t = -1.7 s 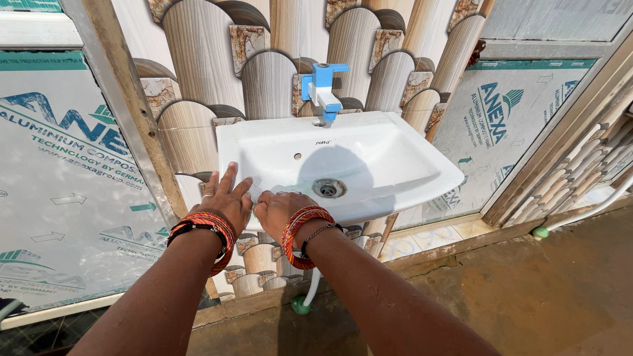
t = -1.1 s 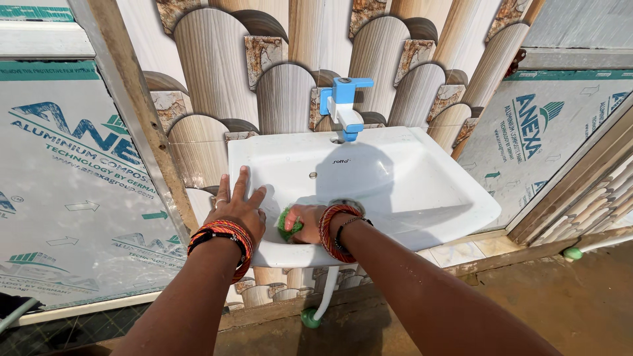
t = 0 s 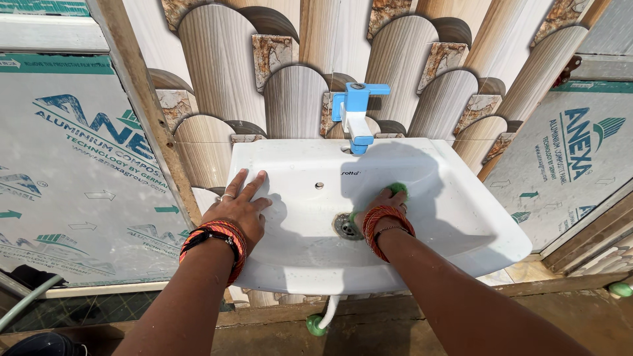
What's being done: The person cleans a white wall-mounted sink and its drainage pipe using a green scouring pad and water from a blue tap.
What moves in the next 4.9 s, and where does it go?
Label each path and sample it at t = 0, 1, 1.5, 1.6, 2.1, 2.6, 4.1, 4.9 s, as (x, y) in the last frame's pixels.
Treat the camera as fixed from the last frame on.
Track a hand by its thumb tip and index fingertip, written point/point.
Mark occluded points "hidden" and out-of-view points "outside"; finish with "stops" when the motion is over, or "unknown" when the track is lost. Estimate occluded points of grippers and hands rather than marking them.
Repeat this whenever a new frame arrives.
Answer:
green scouring pad: (394, 192) (369, 178) (318, 209) (365, 201) (270, 168) (284, 196) (287, 195) (277, 227)
left hand: (259, 217)/(270, 201) (260, 215)/(266, 196) (258, 213)/(268, 198) (257, 213)/(266, 197) (252, 200)/(245, 168) (249, 200)/(247, 172) (243, 202)/(244, 170) (247, 203)/(246, 175)
right hand: (356, 216)/(392, 191) (354, 196)/(372, 181) (318, 218)/(320, 208) (346, 210)/(373, 197) (275, 209)/(265, 181) (289, 211)/(285, 198) (292, 204)/(294, 205) (260, 225)/(263, 225)

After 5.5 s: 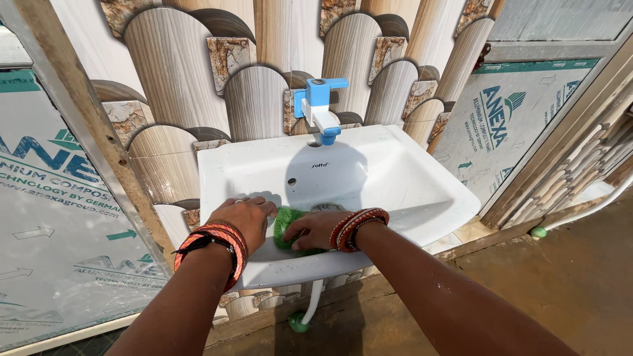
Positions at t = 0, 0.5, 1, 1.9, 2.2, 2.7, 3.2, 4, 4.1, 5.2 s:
green scouring pad: (290, 228) (373, 182) (392, 161) (368, 179) (388, 160) (396, 205) (418, 208) (387, 170) (390, 179) (391, 132)
left hand: (262, 221)/(272, 213) (268, 227)/(280, 214) (275, 224)/(276, 215) (368, 205)/(348, 174) (355, 213)/(350, 182) (381, 176)/(371, 179) (382, 223)/(380, 215) (372, 198)/(364, 184) (373, 199)/(364, 185) (327, 188)/(319, 156)
right hand: (296, 249)/(290, 241) (367, 215)/(360, 190) (411, 176)/(399, 158) (366, 217)/(363, 204) (398, 176)/(395, 172) (384, 174)/(384, 172) (423, 204)/(412, 202) (403, 177)/(396, 170) (405, 177)/(399, 174) (397, 148)/(403, 134)

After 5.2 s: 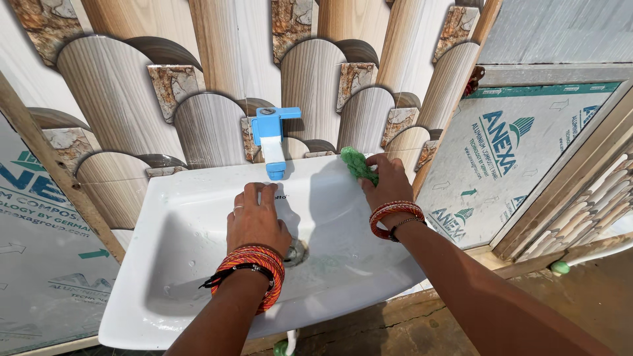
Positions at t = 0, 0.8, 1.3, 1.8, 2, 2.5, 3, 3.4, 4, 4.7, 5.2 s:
green scouring pad: (358, 165) (301, 163) (320, 151) hidden hidden hidden (305, 104) (299, 95) (289, 80) hidden hidden
left hand: (274, 227)/(269, 190) (218, 229)/(238, 184) (209, 231)/(232, 196) (286, 108)/(290, 95) (278, 98)/(281, 110) (300, 133)/(299, 104) (286, 120)/(293, 95) (281, 113)/(291, 103) (277, 27)/(285, 36) (280, 115)/(295, 106) (274, 90)/(291, 108)
right hand: (363, 183)/(372, 167) (314, 174)/(305, 159) (331, 170)/(314, 158) (278, 122)/(275, 98) (279, 136)/(289, 135) (264, 150)/(263, 120) (274, 131)/(280, 101) (273, 144)/(287, 136) (276, 89)/(286, 77) (269, 147)/(281, 141) (268, 133)/(283, 132)

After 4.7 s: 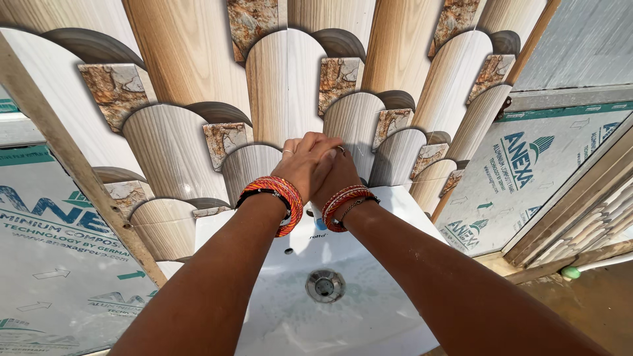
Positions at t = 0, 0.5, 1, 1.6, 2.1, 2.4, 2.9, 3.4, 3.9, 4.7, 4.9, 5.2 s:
green scouring pad: hidden hidden hidden hidden hidden hidden hidden (326, 194) (332, 196) (323, 205) (326, 203) (325, 209)
left hand: (328, 156)/(338, 144) (320, 130)/(332, 141) (331, 175)/(342, 151) (325, 132)/(326, 144) (329, 156)/(338, 139) (325, 133)/(328, 147) (342, 185)/(345, 158) (314, 178)/(312, 186) (306, 179)/(306, 200) (297, 192)/(292, 212) (300, 192)/(295, 215) (297, 173)/(292, 195)
right hand: (311, 178)/(320, 169) (310, 164)/(322, 162) (312, 189)/(320, 163) (314, 172)/(323, 163) (315, 177)/(326, 169) (316, 169)/(323, 165) (319, 190)/(309, 157) (333, 176)/(340, 170) (349, 211)/(358, 208) (354, 196)/(356, 192) (352, 194)/(358, 192) (349, 208)/(369, 185)

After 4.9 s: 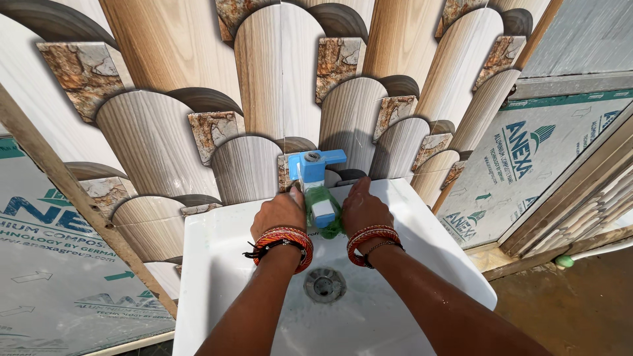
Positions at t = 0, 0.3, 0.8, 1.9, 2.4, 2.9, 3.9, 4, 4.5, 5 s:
green scouring pad: (321, 206) (321, 212) (322, 211) (319, 209) (305, 206) (319, 211) (291, 204) (301, 202) (306, 224) (400, 94)
left hand: (293, 195)/(289, 219) (290, 174)/(285, 198) (293, 177)/(292, 202) (287, 215)/(282, 238) (280, 213)/(277, 237) (289, 219)/(286, 245) (256, 196)/(257, 190) (268, 202)/(270, 196) (272, 237)/(269, 223) (358, 135)/(342, 87)
right hand: (350, 195)/(355, 193) (346, 211)/(367, 185) (352, 209)/(360, 207) (351, 185)/(368, 176) (347, 178)/(360, 174) (352, 189)/(362, 192) (347, 196)/(343, 199) (353, 194)/(349, 197) (353, 206)/(354, 197) (397, 52)/(376, 64)

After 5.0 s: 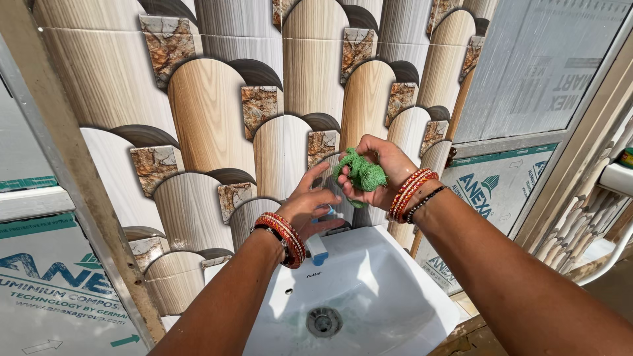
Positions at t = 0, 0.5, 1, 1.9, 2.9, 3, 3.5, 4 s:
green scouring pad: (362, 174) (331, 176) (331, 179) (324, 233) (317, 243) (314, 235) (313, 244) (319, 236)
left hand: (338, 202)/(325, 170) (320, 153)/(332, 163) (292, 171)/(321, 192) (297, 209)/(288, 220) (297, 207)/(293, 217) stops
right hand: (357, 150)/(345, 157) (349, 136)/(335, 144) (320, 171)/(333, 175) (336, 215)/(330, 222) (314, 230)/(317, 235) (311, 216)/(311, 214) (311, 230)/(312, 229) (317, 222)/(313, 219)

